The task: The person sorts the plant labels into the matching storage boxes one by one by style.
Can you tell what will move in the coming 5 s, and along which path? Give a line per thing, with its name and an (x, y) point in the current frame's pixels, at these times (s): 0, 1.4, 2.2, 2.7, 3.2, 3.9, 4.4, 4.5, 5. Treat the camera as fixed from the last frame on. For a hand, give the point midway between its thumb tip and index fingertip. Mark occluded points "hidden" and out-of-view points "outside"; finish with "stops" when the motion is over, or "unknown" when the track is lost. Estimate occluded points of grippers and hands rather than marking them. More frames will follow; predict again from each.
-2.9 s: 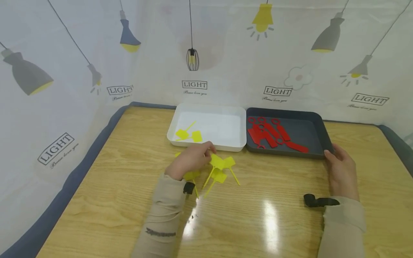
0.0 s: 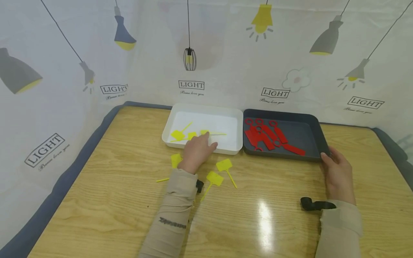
yellow T-shaped plant label: (206, 133) (214, 136) stops
left hand: (213, 138) (220, 138) (211, 139) (199, 154) (188, 169) (185, 172) (187, 173) stops

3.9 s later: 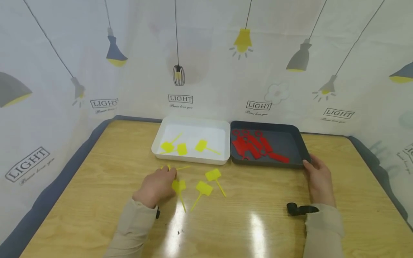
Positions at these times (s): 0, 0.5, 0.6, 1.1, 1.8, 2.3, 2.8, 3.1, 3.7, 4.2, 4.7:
yellow T-shaped plant label: hidden hidden hidden (174, 183) (172, 185) (182, 177) (189, 158) (194, 143) (192, 128) (193, 128) (188, 133)
left hand: (174, 182) (177, 183) (177, 183) (178, 182) (174, 174) (185, 167) (191, 153) (193, 140) (192, 127) (193, 127) (189, 131)

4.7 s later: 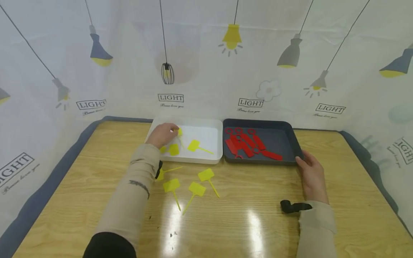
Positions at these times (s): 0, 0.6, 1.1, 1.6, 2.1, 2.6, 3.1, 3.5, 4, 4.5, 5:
left hand: (180, 131) (181, 135) (178, 138) (178, 139) (186, 135) (200, 142) (207, 164) (208, 169) (209, 171) (209, 172) (207, 174)

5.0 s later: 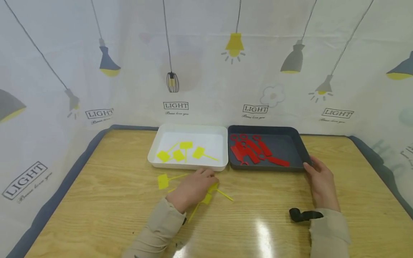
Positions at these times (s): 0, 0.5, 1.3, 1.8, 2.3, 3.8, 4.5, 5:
yellow T-shaped plant label: (214, 188) (213, 189) (211, 190) (211, 192) (211, 176) (214, 152) stops
left hand: (212, 180) (212, 182) (211, 182) (213, 180) (212, 168) (213, 149) (215, 156) (214, 156)

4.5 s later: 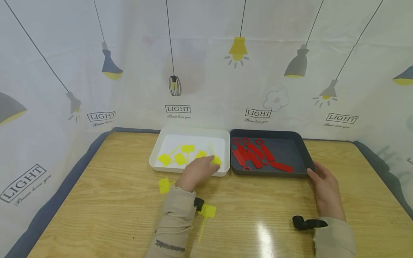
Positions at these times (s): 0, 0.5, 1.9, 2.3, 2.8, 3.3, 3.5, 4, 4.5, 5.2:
left hand: (217, 160) (216, 160) (212, 163) (202, 163) (202, 185) (209, 202) (209, 203) (204, 203) stops

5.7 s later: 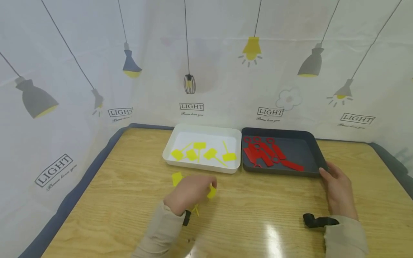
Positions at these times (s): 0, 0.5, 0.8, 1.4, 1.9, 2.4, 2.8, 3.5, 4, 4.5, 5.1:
yellow T-shaped plant label: (211, 192) (207, 179) (207, 167) (215, 148) (217, 137) (212, 139) (211, 144) (206, 152) (206, 151) stops
left hand: (212, 185) (209, 172) (210, 163) (219, 145) (219, 136) (214, 139) (213, 144) (210, 150) (211, 153) stops

